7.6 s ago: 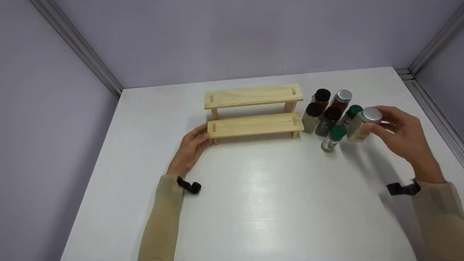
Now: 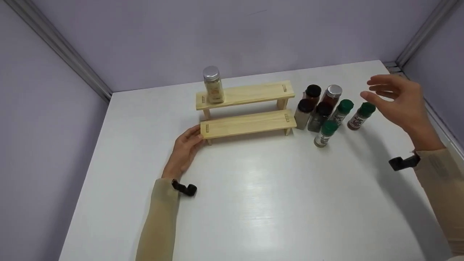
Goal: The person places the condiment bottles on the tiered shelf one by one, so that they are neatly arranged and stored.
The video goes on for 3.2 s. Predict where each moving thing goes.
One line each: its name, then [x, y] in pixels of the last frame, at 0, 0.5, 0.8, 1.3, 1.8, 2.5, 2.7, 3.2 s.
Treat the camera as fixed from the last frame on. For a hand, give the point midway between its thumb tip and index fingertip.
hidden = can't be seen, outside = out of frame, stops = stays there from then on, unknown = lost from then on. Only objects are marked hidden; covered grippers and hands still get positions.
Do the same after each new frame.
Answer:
green-capped bottle of red spice: [361, 116] [361, 116] [361, 116] [361, 116] [360, 116] [368, 107] [370, 103] [365, 89]
right hand: [364, 88] [368, 102] [366, 106] [363, 110] [362, 110] [369, 102] [370, 98] [365, 83]

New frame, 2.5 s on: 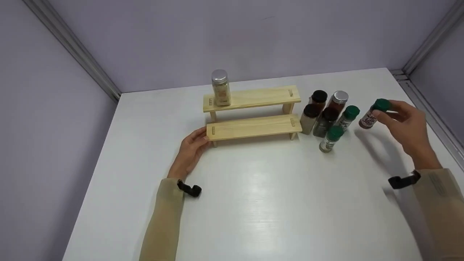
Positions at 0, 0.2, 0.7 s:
green-capped bottle of red spice: [374, 114] [376, 110] [372, 95]
right hand: [376, 108] [377, 104] [372, 90]

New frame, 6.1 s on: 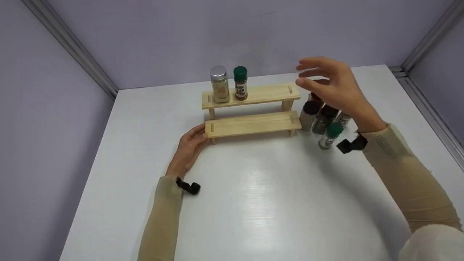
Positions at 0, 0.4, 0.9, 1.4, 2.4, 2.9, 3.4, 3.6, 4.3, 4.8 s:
green-capped bottle of pale herbs: [331, 136] [331, 136] [331, 136] [331, 136] [330, 136] [333, 131] [331, 117] [329, 110] [305, 91] [289, 78]
right hand: [297, 73] [326, 84] [339, 105] [337, 121] [328, 132] [331, 128] [332, 113] [328, 106] [303, 86] [286, 73]

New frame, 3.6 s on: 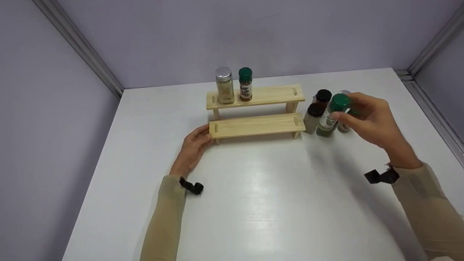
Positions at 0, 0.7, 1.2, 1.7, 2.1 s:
green-capped bottle of pale herbs: [334, 112] [310, 93] [294, 80] [278, 74] [270, 75]
right hand: [333, 108] [309, 89] [291, 75] [275, 69] [266, 70]

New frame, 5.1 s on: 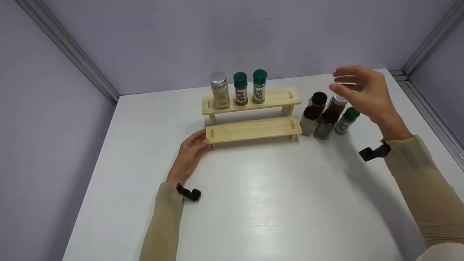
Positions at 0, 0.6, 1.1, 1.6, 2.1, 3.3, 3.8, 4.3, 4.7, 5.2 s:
green-capped bottle of gray spice: [347, 120] [347, 120] [347, 120] [347, 121] [347, 120] [359, 94] [335, 82] [311, 76] [294, 77] [283, 81]
right hand: [332, 80] [356, 99] [351, 108] [348, 115] [347, 115] [358, 89] [333, 76] [308, 69] [291, 68] [280, 72]

